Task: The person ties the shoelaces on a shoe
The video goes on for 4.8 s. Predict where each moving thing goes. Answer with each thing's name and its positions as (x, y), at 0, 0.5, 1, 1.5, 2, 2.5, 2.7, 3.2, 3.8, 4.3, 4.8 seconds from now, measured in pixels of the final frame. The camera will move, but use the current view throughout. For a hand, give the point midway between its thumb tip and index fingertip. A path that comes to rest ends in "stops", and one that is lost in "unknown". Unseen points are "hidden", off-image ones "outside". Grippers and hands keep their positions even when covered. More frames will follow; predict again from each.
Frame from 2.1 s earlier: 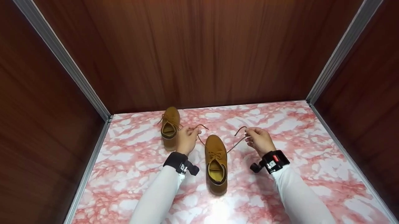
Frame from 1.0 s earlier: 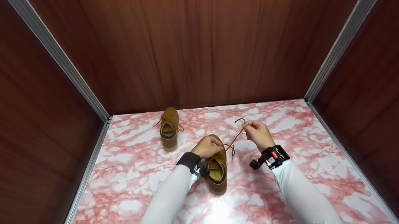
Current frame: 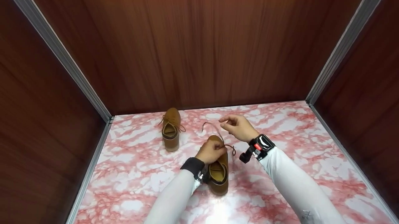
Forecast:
brown shoelace: (224, 145) (222, 148) (223, 149) (223, 148) (221, 147) (221, 148) (221, 149) (220, 148) (221, 147) (219, 150) (215, 152)
left hand: (226, 149) (225, 147) (226, 146) (225, 145) (220, 142) (220, 142) (220, 142) (219, 142) (220, 143) (220, 144) (217, 146)
right hand: (225, 122) (240, 134) (233, 151) (236, 150) (241, 147) (245, 148) (245, 147) (242, 145) (234, 140) (226, 146) (221, 156)

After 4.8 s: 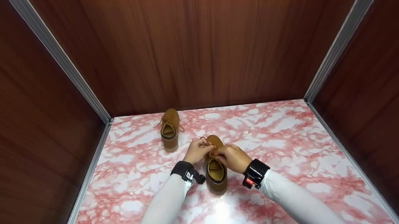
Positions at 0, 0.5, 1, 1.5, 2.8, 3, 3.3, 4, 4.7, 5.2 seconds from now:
left hand: (215, 145) (211, 150) (210, 154) (211, 155) (210, 154) (211, 153) (211, 148) (206, 135) (208, 134) (208, 138)
right hand: (219, 155) (224, 154) (230, 150) (224, 151) (234, 133) (229, 136) (229, 137) (230, 135) (238, 133) (246, 135)

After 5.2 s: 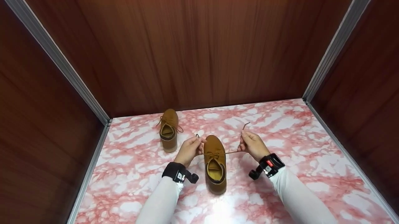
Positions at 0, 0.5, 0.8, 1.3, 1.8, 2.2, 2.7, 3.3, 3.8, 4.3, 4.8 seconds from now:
left hand: (207, 138) (199, 142) (196, 146) (197, 153) (198, 154) (198, 154) (198, 154) (198, 154) (198, 154) (199, 142) (204, 136)
right hand: (245, 134) (250, 141) (252, 144) (250, 147) (251, 147) (250, 147) (251, 148) (247, 149) (245, 149) (246, 141) (244, 140)

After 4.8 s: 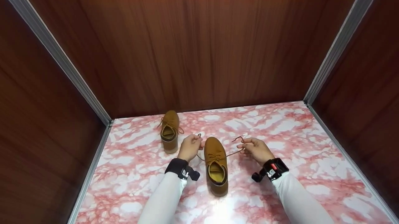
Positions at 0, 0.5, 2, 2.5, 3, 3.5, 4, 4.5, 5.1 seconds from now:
brown shoelace: (215, 159) (215, 159) (212, 155) (213, 156) (209, 156) (206, 157) (206, 156) (209, 156) (210, 157)
left hand: (205, 137) (211, 135) (212, 150) (210, 151) (204, 152) (203, 153) (201, 155) (208, 150) (205, 150)
right hand: (245, 142) (246, 142) (217, 125) (228, 135) (217, 154) (211, 165) (214, 163) (216, 162) (218, 161)

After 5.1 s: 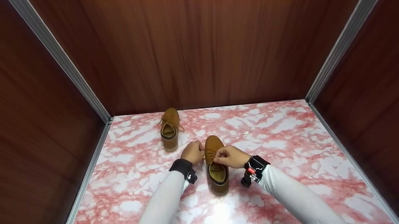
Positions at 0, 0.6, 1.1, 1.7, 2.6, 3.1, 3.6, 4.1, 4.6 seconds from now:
left hand: (205, 149) (206, 143) (205, 143) (207, 143) (212, 144) stops
right hand: (219, 160) (220, 152) (223, 148) (224, 149) (224, 146) (224, 146) (223, 146) (226, 150) (222, 158)

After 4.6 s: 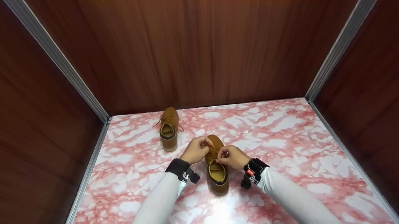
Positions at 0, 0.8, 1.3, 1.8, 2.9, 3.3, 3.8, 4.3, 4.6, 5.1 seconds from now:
left hand: (213, 145) (213, 150) (211, 153) (213, 150) (211, 153) (212, 154) (213, 152) stops

